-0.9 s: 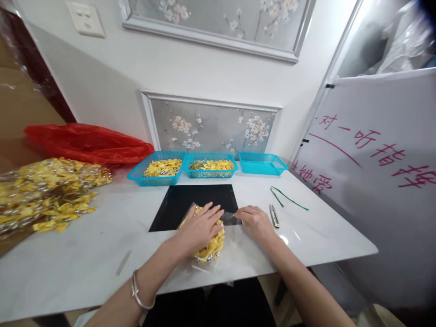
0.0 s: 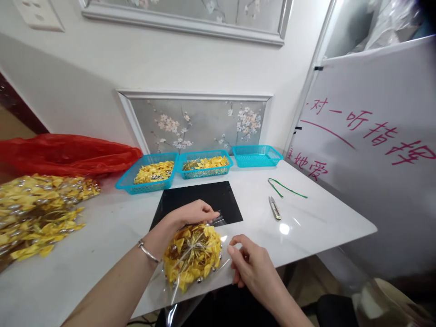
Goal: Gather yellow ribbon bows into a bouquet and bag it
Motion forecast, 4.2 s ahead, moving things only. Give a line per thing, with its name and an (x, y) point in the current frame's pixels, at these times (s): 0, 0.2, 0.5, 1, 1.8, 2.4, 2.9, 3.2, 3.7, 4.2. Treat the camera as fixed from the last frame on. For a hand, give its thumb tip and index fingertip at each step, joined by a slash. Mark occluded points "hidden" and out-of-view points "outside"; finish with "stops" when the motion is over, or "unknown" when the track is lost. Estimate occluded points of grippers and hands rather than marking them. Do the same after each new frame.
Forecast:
clear bag of yellow ribbon bows: (193, 255) (194, 254) (195, 259) (189, 308) (182, 286) (179, 292) (184, 287) (185, 287) (188, 282) (197, 275)
thin adhesive backing strip: hidden hidden hidden hidden hidden hidden hidden hidden (185, 227) (228, 208)
left hand: (222, 214)/(211, 223) (217, 205)/(209, 216) (179, 202)/(180, 217) (153, 246)/(161, 259) (174, 238)/(180, 237) (175, 241)/(182, 232) (175, 238)/(182, 230) (175, 238)/(183, 230) (174, 237)/(182, 235) (170, 235)/(177, 236)
right hand: (230, 245)/(229, 249) (235, 242)/(238, 257) (247, 241)/(246, 252) (236, 243)/(237, 221) (188, 238)/(177, 235) (182, 239)/(175, 242) (182, 237)/(173, 240) (186, 236)/(177, 242) (189, 218)/(186, 225) (239, 190)/(239, 194)

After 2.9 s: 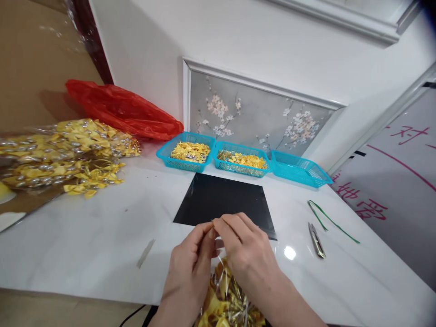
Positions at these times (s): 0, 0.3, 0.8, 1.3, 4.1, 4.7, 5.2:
clear bag of yellow ribbon bows: (226, 296) (228, 297) (230, 291) (239, 285) (252, 261) (266, 276) (253, 286)
thin adhesive backing strip: hidden hidden (229, 220) (273, 215) hidden hidden hidden
left hand: (218, 228)/(221, 221) (221, 230)/(225, 222) (219, 228)/(223, 227) (212, 222)/(216, 226) (227, 203)/(231, 205) (239, 208)/(235, 206) (230, 219)/(226, 219)
right hand: (228, 232)/(215, 230) (231, 232)/(219, 234) (236, 212)/(230, 218) (296, 200)/(291, 203) (345, 313)/(335, 305) (360, 273)/(331, 258) (295, 232)/(286, 244)

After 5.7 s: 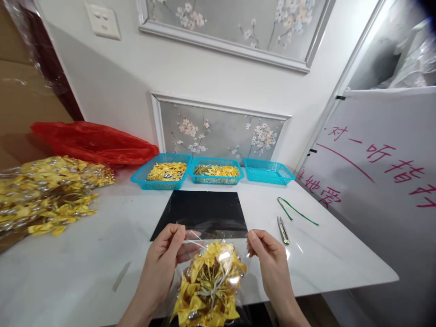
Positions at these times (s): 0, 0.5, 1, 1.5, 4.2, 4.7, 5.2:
clear bag of yellow ribbon bows: (211, 283) (216, 275) (216, 274) (216, 275) (209, 270) (207, 273) (204, 274)
left hand: (186, 229)/(187, 236) (188, 232)/(189, 237) (185, 231)/(190, 231) (180, 237)/(183, 239) (171, 246)/(167, 251) (183, 235)/(174, 244) (159, 231)/(156, 219)
right hand: (251, 234)/(248, 245) (251, 231)/(251, 239) (252, 236)/(249, 233) (257, 241)/(253, 248) (267, 255)/(250, 264) (266, 252)/(251, 263) (264, 253)/(248, 262)

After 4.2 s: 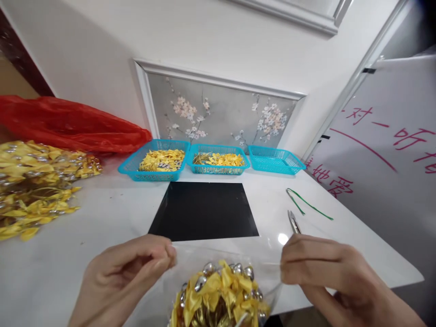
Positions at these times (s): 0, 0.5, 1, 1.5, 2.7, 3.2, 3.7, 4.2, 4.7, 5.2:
clear bag of yellow ribbon bows: (219, 300) (217, 306) (213, 312) outside (207, 276) (195, 281) (190, 284) (187, 305) (186, 307) (185, 303)
left hand: (165, 262)/(160, 269) (180, 246)/(169, 259) (147, 242)/(144, 224) (127, 265)/(143, 242) (196, 221)/(187, 231) (178, 225)/(176, 237) unknown
right hand: (299, 276)/(278, 293) (298, 274)/(279, 291) (301, 281)/(282, 302) (276, 298)/outside (204, 227)/(214, 225) (214, 239)/(222, 231) (235, 230)/(234, 230) (182, 250)/(192, 254) (189, 246)/(187, 247) (190, 244)/(185, 235)

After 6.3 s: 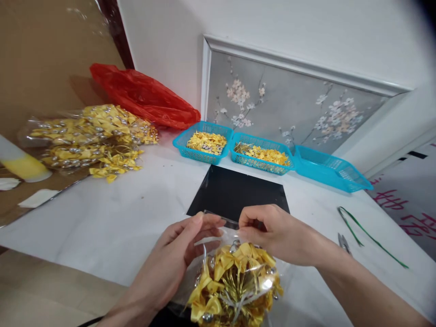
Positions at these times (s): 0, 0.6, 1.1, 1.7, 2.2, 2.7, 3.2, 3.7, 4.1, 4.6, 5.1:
clear bag of yellow ribbon bows: (234, 283) (229, 291) (226, 294) (237, 285) (236, 282) (234, 285) (222, 278) (224, 276) (230, 276) (232, 280) (230, 295)
left hand: (208, 218)/(220, 225) (219, 228)/(230, 221) (224, 233)/(233, 225) (217, 228)/(229, 222) (209, 227)/(218, 230) (220, 225)/(223, 236) (200, 220)/(203, 217) (193, 219)/(204, 216) (218, 221)/(212, 221) (211, 221)/(209, 222) unknown
right hand: (244, 231)/(247, 240) (228, 235)/(222, 240) (231, 231)/(223, 239) (231, 219)/(228, 227) (244, 226)/(244, 227) (243, 232)/(245, 237) (267, 243)/(275, 246) (277, 238)/(268, 237) (272, 228)/(259, 222) (266, 231)/(257, 219) (283, 232)/(262, 206)

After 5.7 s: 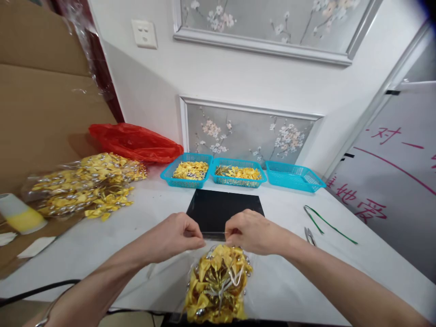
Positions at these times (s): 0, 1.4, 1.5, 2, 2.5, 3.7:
clear bag of yellow ribbon bows: (218, 281) (191, 269) (180, 274) (104, 255) (105, 280) (36, 169)
left hand: (200, 243)/(201, 252) (154, 268)/(166, 257) (143, 266)/(154, 256) (73, 260)/(111, 250) (88, 269)/(100, 246) (77, 270)/(99, 268)
right hand: (232, 238)/(231, 245) (216, 241)/(226, 247) (205, 241)/(215, 246) (132, 230)/(126, 239) (115, 314)/(105, 292) (32, 166)/(35, 166)

